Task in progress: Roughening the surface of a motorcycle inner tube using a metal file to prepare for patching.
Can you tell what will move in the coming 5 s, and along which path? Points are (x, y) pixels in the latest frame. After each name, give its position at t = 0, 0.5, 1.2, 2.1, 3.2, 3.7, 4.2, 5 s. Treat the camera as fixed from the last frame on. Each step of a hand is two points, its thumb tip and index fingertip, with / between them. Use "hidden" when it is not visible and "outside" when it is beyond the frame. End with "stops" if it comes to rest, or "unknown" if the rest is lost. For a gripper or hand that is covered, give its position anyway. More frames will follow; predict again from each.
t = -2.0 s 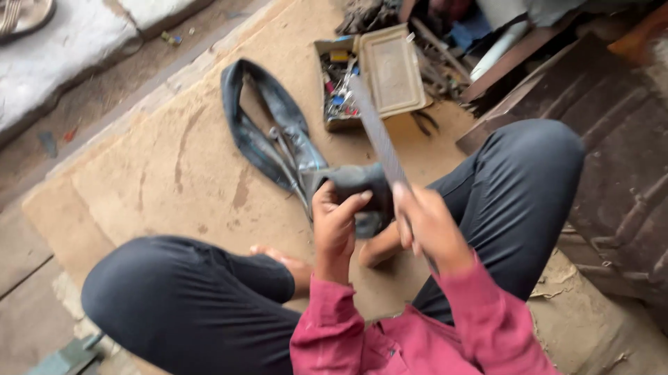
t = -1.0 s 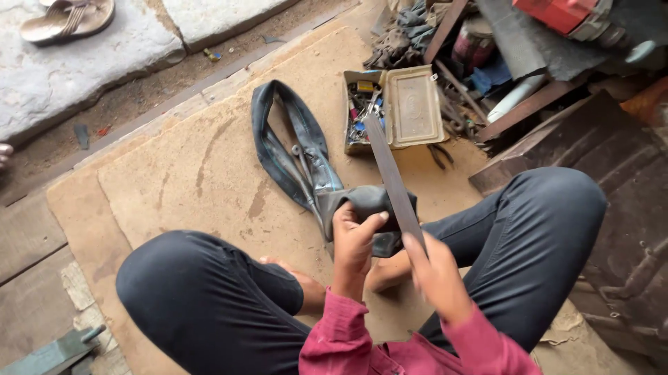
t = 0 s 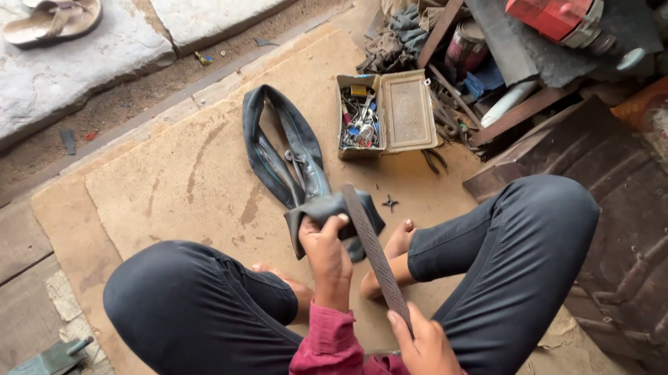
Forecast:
long metal file: (377, 258) (373, 234) (386, 259) (390, 238) (376, 202) (367, 187) (379, 176) (374, 195)
left hand: (342, 216)/(332, 200) (347, 218)/(340, 211) (348, 219)/(340, 200) (367, 211)/(368, 203) (362, 211)/(357, 201) (358, 210)/(351, 196) (371, 212)/(365, 196) (356, 209)/(347, 194)
right hand: (394, 307)/(398, 301) (386, 288)/(381, 273) (404, 317)/(402, 305) (400, 294)/(415, 298) (388, 253)/(393, 218) (375, 233)/(384, 197) (387, 219)/(395, 185) (389, 249)/(392, 212)

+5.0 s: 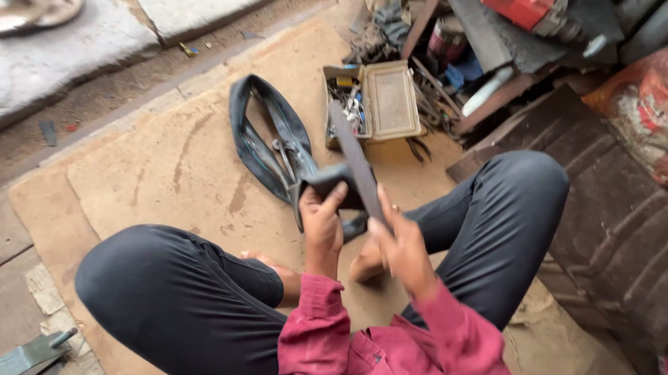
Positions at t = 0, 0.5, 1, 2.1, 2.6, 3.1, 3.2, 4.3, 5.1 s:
black rubber inner tube: (303, 164) (309, 159) (316, 156) (309, 151) (321, 151) (322, 152) (326, 149) (316, 157) (323, 156)
long metal file: (360, 172) (359, 148) (352, 159) (359, 221) (366, 199) (368, 164) (368, 216) (359, 171) (372, 209)
left hand: (342, 187)/(334, 172) (346, 188)/(338, 172) (345, 187)/(335, 169) (324, 174)/(322, 168) (337, 172)/(332, 164) (344, 171)/(339, 161) (338, 169)/(336, 163) (343, 177)/(336, 170) (341, 178)/(332, 169)
right hand: (374, 224)/(378, 189) (362, 184)/(368, 152) (364, 198)/(369, 166) (376, 278)/(382, 241) (379, 255)/(386, 216) (372, 208)/(383, 175) (379, 260)/(386, 225) (364, 212)/(375, 178) (387, 259)/(392, 223)

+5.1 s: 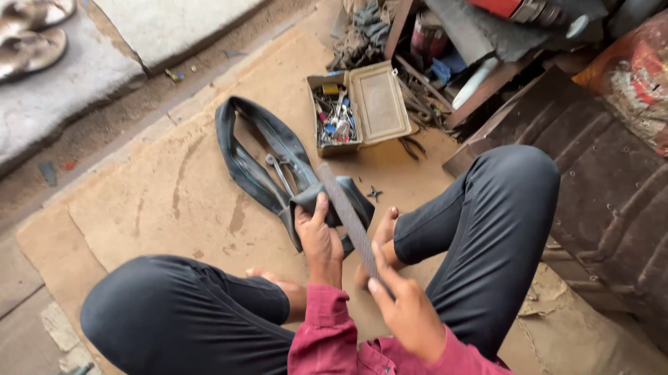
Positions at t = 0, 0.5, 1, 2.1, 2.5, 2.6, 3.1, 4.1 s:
black rubber inner tube: (303, 174) (298, 173) (283, 183) (287, 181) (279, 176) (283, 171) (290, 175) (289, 177)
long metal file: (354, 226) (352, 210) (336, 185) (350, 235) (328, 203) (337, 222) (321, 179) (337, 222)
left hand: (323, 195)/(313, 186) (332, 194)/(324, 186) (331, 197)/(324, 189) (319, 192)/(315, 187) (313, 189)/(305, 181) (310, 189)/(302, 182) (318, 192)/(310, 185) (320, 188)/(311, 181)
right hand: (373, 275)/(375, 238) (366, 259)/(371, 223) (359, 223)/(358, 194) (372, 296)/(371, 237) (348, 260)/(348, 209) (358, 286)/(357, 231) (337, 223)/(336, 180) (549, 173)/(535, 165)

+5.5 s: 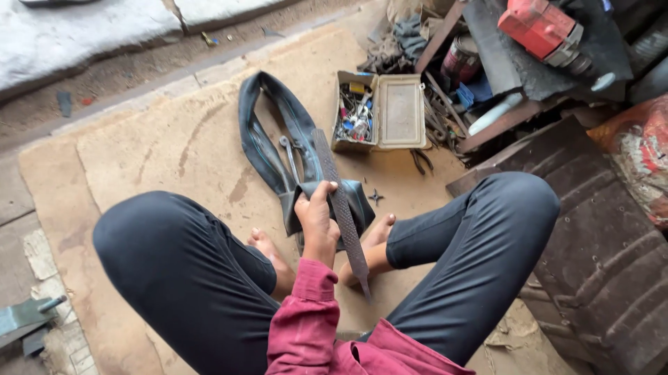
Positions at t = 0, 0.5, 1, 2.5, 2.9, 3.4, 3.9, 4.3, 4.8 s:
long metal file: (341, 208) (341, 200) (345, 199) (346, 191) (351, 224) (346, 172) (355, 156) (354, 188) (357, 221)
left hand: (330, 183)/(324, 181) (331, 176)/(325, 174) (338, 179)/(330, 175) (325, 181)/(323, 174) (328, 178)/(325, 168) (333, 185)/(325, 170) (344, 189)/(337, 176) (342, 191)/(334, 175) (336, 184)/(326, 171)

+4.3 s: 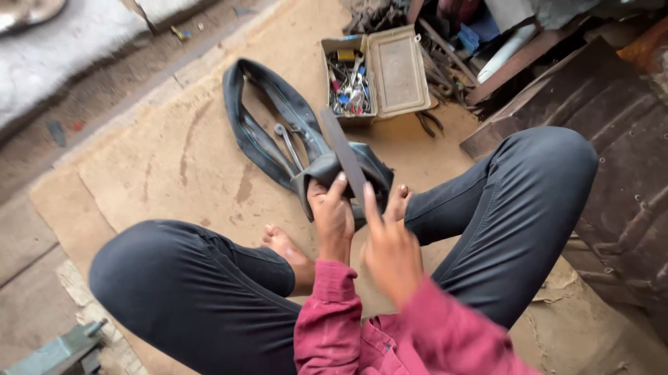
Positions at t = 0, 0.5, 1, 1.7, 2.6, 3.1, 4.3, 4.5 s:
black rubber inner tube: (314, 144) (303, 141) (297, 147) (305, 149) (297, 142) (298, 146) (314, 136) (312, 139)
long metal file: (353, 172) (361, 207) (354, 195) (367, 217) (344, 201) (343, 202) (353, 154) (347, 118)
left hand: (342, 175)/(331, 159) (334, 169)/(322, 157) (326, 171)/(315, 158) (336, 172)/(325, 159) (311, 161)/(298, 149) (307, 162)/(295, 153) (343, 163)/(332, 148) (347, 164)/(337, 149)
right hand: (373, 236)/(370, 190) (384, 274)/(378, 224) (380, 260)/(372, 215) (390, 278)/(380, 228) (375, 267)/(375, 236) (373, 263)/(371, 234) (369, 200)/(370, 182) (361, 155)/(360, 142)

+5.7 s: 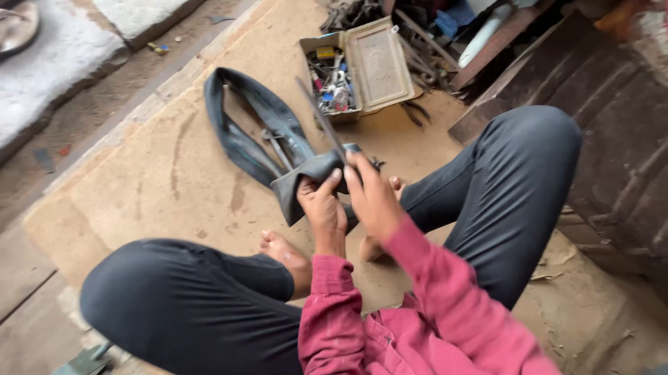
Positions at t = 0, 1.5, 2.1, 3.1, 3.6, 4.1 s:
black rubber inner tube: (300, 149) (308, 149) (313, 145) (304, 165) (310, 161) (315, 169)
long metal file: (331, 135) (350, 185) (373, 159) (542, 107) (447, 154) (432, 144)
left hand: (337, 173)/(323, 161) (332, 173)/(315, 160) (335, 172)/(319, 155) (312, 204)/(312, 197) (360, 208)/(342, 194) (336, 198)/(339, 193)
right hand: (348, 170)/(347, 155) (375, 213)/(360, 171) (393, 216)/(391, 178) (530, 224)/(542, 175) (476, 235)/(475, 191) (453, 219)/(444, 190)

